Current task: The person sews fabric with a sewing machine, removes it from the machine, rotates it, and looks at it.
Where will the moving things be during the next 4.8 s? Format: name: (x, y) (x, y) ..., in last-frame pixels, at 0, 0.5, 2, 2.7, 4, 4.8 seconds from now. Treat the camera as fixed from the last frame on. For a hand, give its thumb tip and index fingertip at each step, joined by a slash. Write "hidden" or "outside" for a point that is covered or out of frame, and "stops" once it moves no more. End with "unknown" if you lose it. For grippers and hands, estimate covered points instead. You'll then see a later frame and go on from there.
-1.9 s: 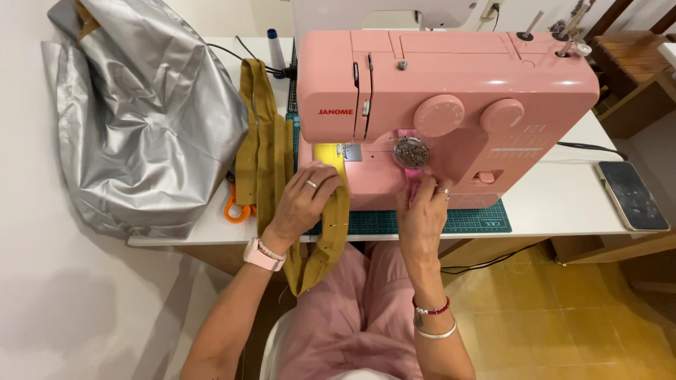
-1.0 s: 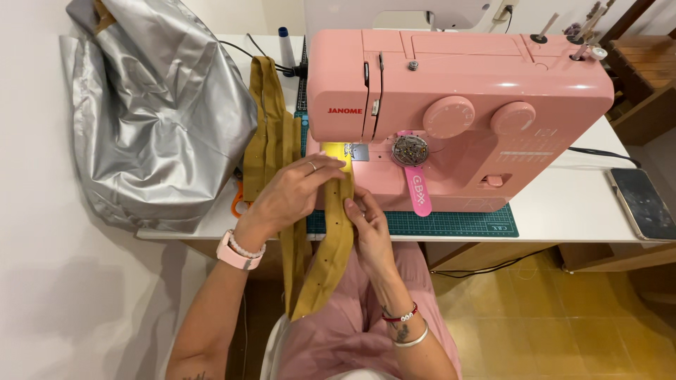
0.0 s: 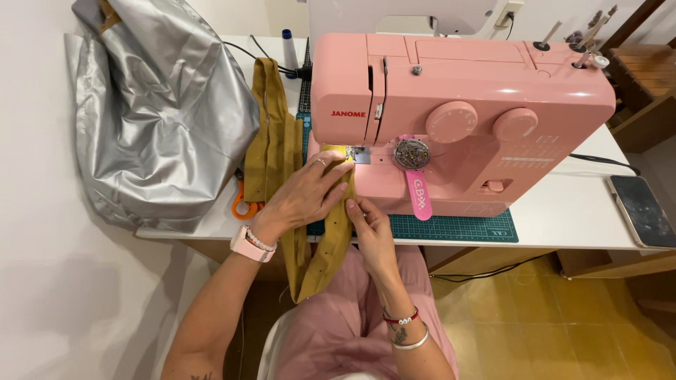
left hand: (347, 186)/(352, 165) (343, 181)/(355, 165) (335, 175)/(349, 160) (321, 167)/(318, 167) (335, 172)/(348, 169) (347, 195)/(356, 173)
right hand: (349, 200)/(336, 197) (345, 198)/(333, 196) (338, 206)/(333, 202) (338, 205)/(332, 203) (340, 204)/(336, 203) (341, 210)/(335, 211)

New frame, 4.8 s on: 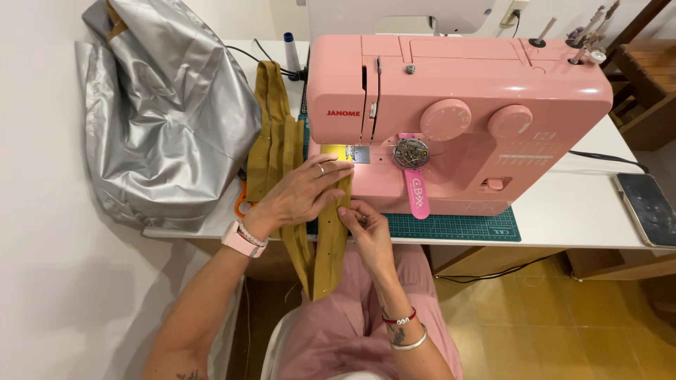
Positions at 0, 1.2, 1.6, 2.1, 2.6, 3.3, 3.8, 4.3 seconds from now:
mustard yellow fabric strip: (331, 221) (334, 215) (335, 214) (335, 239) (334, 193) (336, 212) stops
left hand: (344, 193)/(353, 172) (341, 178)/(352, 168) (341, 164)/(336, 160) (351, 185)/(350, 186) (393, 171)/(401, 166) (342, 174)/(346, 174) (343, 171)/(348, 175) (349, 173)/(345, 174)
right hand: (339, 208)/(333, 210) (337, 202)/(334, 200) (338, 202)/(335, 204) (343, 204)/(337, 204) (346, 203)/(340, 201) (340, 202)/(339, 201) (350, 205)/(351, 192) (348, 205)/(349, 193)

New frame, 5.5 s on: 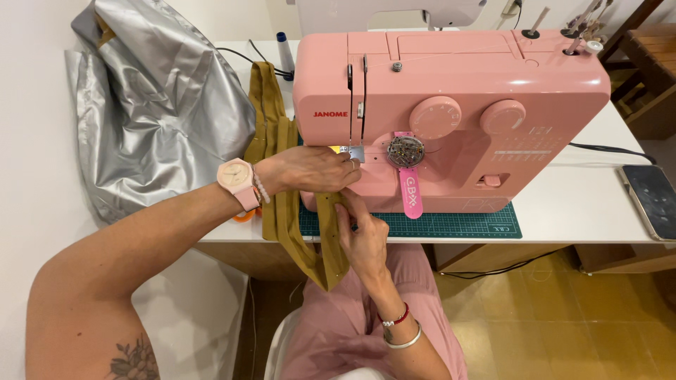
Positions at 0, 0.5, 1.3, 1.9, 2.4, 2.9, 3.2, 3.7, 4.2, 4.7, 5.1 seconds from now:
mustard yellow fabric strip: (328, 214) (327, 214) (324, 217) (323, 227) (324, 224) (324, 225) (324, 220) (324, 213) (329, 210) (330, 179) (331, 229)
left hand: (345, 174)/(343, 174) (347, 177)/(344, 178) (336, 174)/(343, 167) (336, 181)/(344, 164) (332, 181)/(344, 168) (337, 186)/(344, 172) (332, 180)/(341, 166) (329, 171)/(341, 159) (332, 160)/(319, 162) (407, 152)/(411, 144) (349, 178)/(361, 176)
right hand: (340, 207)/(339, 192) (339, 207)/(341, 193) (335, 210)/(337, 186) (338, 219)/(338, 195) (340, 212)/(339, 189) (337, 209)/(339, 184) (336, 208)/(339, 183) (333, 210)/(343, 182) (337, 208)/(346, 184) (352, 219)/(352, 206) (341, 214)/(350, 193)

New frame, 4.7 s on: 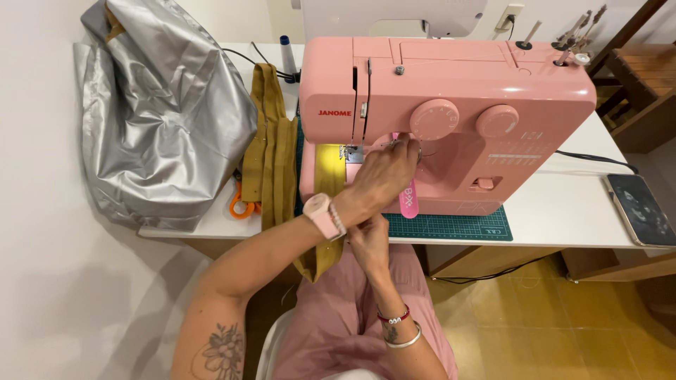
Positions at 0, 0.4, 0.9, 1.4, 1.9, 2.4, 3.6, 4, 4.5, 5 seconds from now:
mustard yellow fabric strip: (328, 182) (329, 229) (330, 215) (328, 218) (326, 218) (324, 223) (327, 212) stops
left hand: (405, 155)/(409, 148) (349, 179)/(360, 178) (341, 182)/(345, 180) (336, 182)/(343, 187) (350, 188)/(350, 183) (338, 191)/(347, 173) (336, 183)/(342, 170) (330, 176)/(342, 164) (337, 168)/(345, 165) (337, 171)/(338, 164)
right hand: (349, 221)/(350, 208) (339, 215)/(349, 195) (339, 213)/(344, 195) (340, 214)/(345, 198) (335, 219)/(343, 198) (335, 222)/(340, 198) (337, 212)/(342, 186) stops

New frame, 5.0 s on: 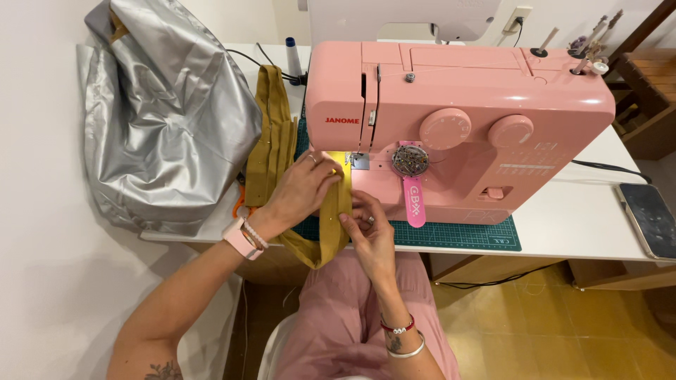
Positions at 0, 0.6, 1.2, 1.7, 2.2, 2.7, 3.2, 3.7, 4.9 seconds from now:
mustard yellow fabric strip: (333, 212) (334, 211) (332, 183) (336, 217) (334, 216) (331, 224) (331, 229) (330, 240) (332, 236)
left hand: (344, 176)/(344, 168) (340, 175)/(331, 174) (407, 159)/(403, 153) (342, 181)/(357, 186) (348, 186)/(345, 187) (349, 192)/(344, 191) (350, 188)/(362, 181) (357, 195)/(356, 176) (354, 202)/(353, 172)
right hand: (344, 215)/(353, 190) (345, 212)/(354, 189) (355, 228)/(361, 209) (347, 218)/(355, 210) (348, 221)/(358, 202) (344, 223)/(347, 210) (344, 220)/(341, 207) (339, 218)/(333, 212) (344, 217)/(341, 207)

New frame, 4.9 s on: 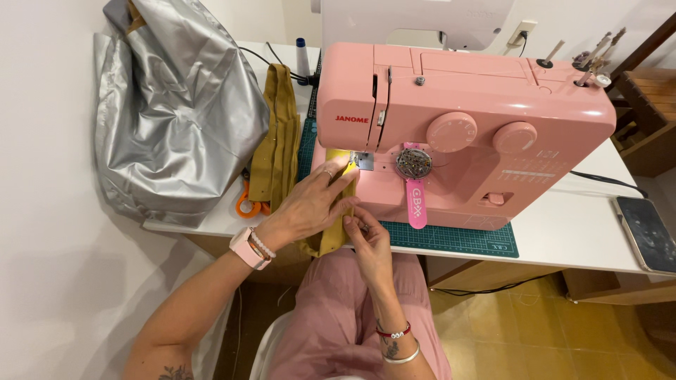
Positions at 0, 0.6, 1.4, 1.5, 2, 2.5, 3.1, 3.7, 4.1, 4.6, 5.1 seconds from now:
mustard yellow fabric strip: (334, 234) (334, 230) (339, 218) (339, 218) (333, 256) (336, 250) (336, 235) (334, 245) (335, 239) (338, 228) (337, 225)
left hand: (357, 202)/(357, 172) (349, 195)/(357, 173) (344, 186)/(344, 178) (344, 184)/(340, 178) (362, 189)/(361, 186) (363, 183)/(370, 183) (357, 203)/(361, 178) (359, 213)/(357, 185) (359, 209)/(359, 176) (355, 207)/(361, 179) (353, 205)/(357, 175)
right hand: (346, 217)/(343, 206) (348, 215)/(340, 209) (348, 233)/(339, 228) (346, 235)/(337, 230) (342, 236)/(333, 229) (350, 237)/(338, 233) (344, 236)/(332, 228) (343, 228)/(330, 225) (344, 224)/(331, 220) (345, 220)/(333, 216) (347, 218)/(336, 212)

